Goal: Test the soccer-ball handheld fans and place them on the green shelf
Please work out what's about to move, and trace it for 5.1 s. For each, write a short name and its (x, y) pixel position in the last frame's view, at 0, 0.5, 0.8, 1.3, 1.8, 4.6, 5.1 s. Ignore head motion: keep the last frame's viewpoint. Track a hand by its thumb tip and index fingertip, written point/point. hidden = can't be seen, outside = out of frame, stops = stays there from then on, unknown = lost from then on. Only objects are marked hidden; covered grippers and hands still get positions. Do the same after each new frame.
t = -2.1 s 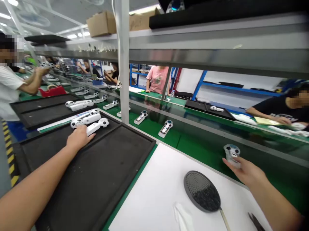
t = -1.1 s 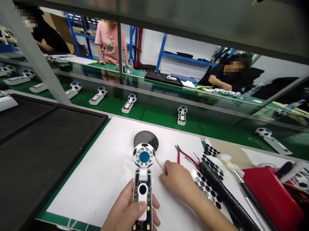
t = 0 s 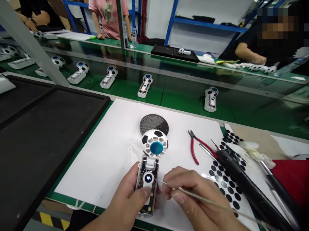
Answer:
soccer-ball handheld fan: (211, 99) (211, 99) (211, 99) (211, 99) (211, 99) (272, 104) (225, 117)
soccer-ball handheld fan: (150, 172) (153, 169) (158, 168) (156, 167) (152, 164) hidden hidden
thin metal tweezers: (203, 200) (187, 200) (189, 194) (163, 192) (144, 189) hidden hidden
left hand: (152, 183)/(154, 176) (152, 182)/(153, 178) (158, 188)/(158, 182) (158, 185)/(154, 182) (150, 184)/(148, 182) unknown
right hand: (178, 189)/(169, 188) (171, 196)/(159, 192) (173, 195)/(162, 193) (166, 201)/(158, 202) (156, 202)/(152, 211) (282, 95)/(289, 96) unknown

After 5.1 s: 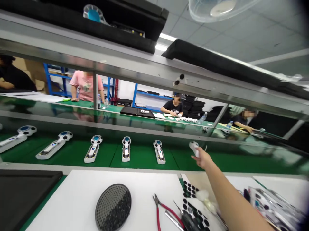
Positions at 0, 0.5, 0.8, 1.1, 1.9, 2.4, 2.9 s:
soccer-ball handheld fan: (171, 171) (130, 201) outside outside outside outside outside
soccer-ball handheld fan: hidden hidden (103, 201) (103, 210) (99, 220) stops

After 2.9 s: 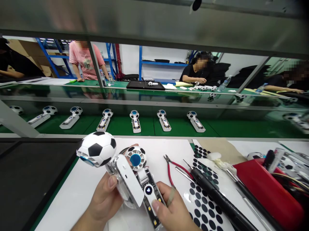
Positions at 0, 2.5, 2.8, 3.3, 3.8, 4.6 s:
soccer-ball handheld fan: (146, 185) (125, 121) stops
soccer-ball handheld fan: (116, 170) (129, 170) (131, 165) (155, 188) (159, 199) (161, 201)
thin metal tweezers: (170, 198) hidden (158, 138) (193, 179) (186, 174) (178, 168)
left hand: (116, 174)/(129, 161) (130, 177)/(134, 162) (135, 174)/(135, 161) (155, 199)/(157, 185) (156, 205)/(162, 195) (167, 208)/(167, 200)
right hand: (150, 200)/(151, 202) (130, 136)/(130, 142) (152, 137)/(150, 147) (187, 178)/(177, 188) (169, 180)/(176, 158) (170, 164)/(173, 181)

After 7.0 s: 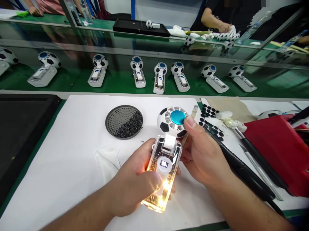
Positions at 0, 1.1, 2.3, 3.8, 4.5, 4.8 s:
soccer-ball handheld fan: (165, 159) (166, 157) (162, 156) (157, 146) (160, 146) (158, 145)
thin metal tweezers: (190, 123) (194, 122) (187, 125) (173, 148) hidden hidden
left hand: (168, 177)/(172, 156) (164, 166)/(169, 162) (159, 161)/(166, 156) (167, 164)/(159, 140) (161, 174)/(163, 138) (159, 174)/(161, 138)
right hand: (185, 118)/(174, 133) (184, 121)/(176, 139) (179, 120)/(178, 144) (201, 162)/(197, 167) (198, 168)/(197, 171) (198, 168)/(199, 175)

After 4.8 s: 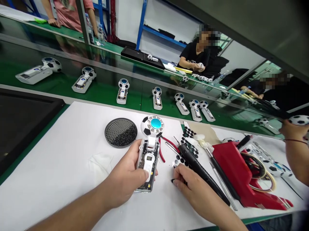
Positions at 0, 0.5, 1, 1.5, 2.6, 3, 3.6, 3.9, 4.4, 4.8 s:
soccer-ball handheld fan: (149, 153) (150, 152) (149, 151) (148, 151) (149, 150) (150, 150) (147, 153) (146, 157) (142, 154) (138, 151)
round black sticker: (173, 181) (164, 164) (154, 155) (149, 156) (147, 155) (147, 155) (144, 158) (146, 161) (146, 157) (143, 153)
left hand: (149, 175)/(152, 148) (150, 174)/(153, 146) (149, 167)/(151, 141) (145, 170)/(149, 142) (147, 173)/(152, 143) (146, 173)/(151, 142) (146, 157)/(149, 147) (144, 153)/(150, 144) (139, 148)/(149, 138) (132, 140)/(145, 133)
right hand: (177, 177)/(177, 184) (170, 163)/(173, 168) (157, 151)/(159, 158) (151, 154)/(154, 161) (152, 153)/(152, 158) (150, 153)/(154, 148) (159, 142)/(162, 140) (155, 143)/(148, 135) (146, 155)/(143, 142) (148, 147)/(140, 139)

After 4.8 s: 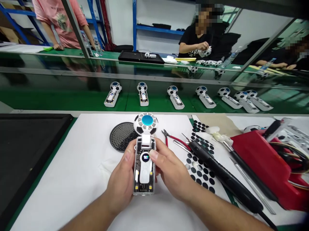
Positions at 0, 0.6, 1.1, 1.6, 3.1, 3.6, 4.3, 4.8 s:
soccer-ball handheld fan: (145, 153) (144, 155) (156, 164) (120, 117) (132, 98) stops
soccer-ball handheld fan: hidden hidden hidden hidden outside outside (156, 152) (144, 148)
left hand: (130, 146)/(146, 136) (130, 150)/(151, 138) (157, 169)/(160, 151) (130, 105)/(130, 109) outside unknown
right hand: (149, 150)/(141, 143) (153, 151)/(141, 146) (166, 144)/(158, 137) (174, 129)/(165, 126) unknown

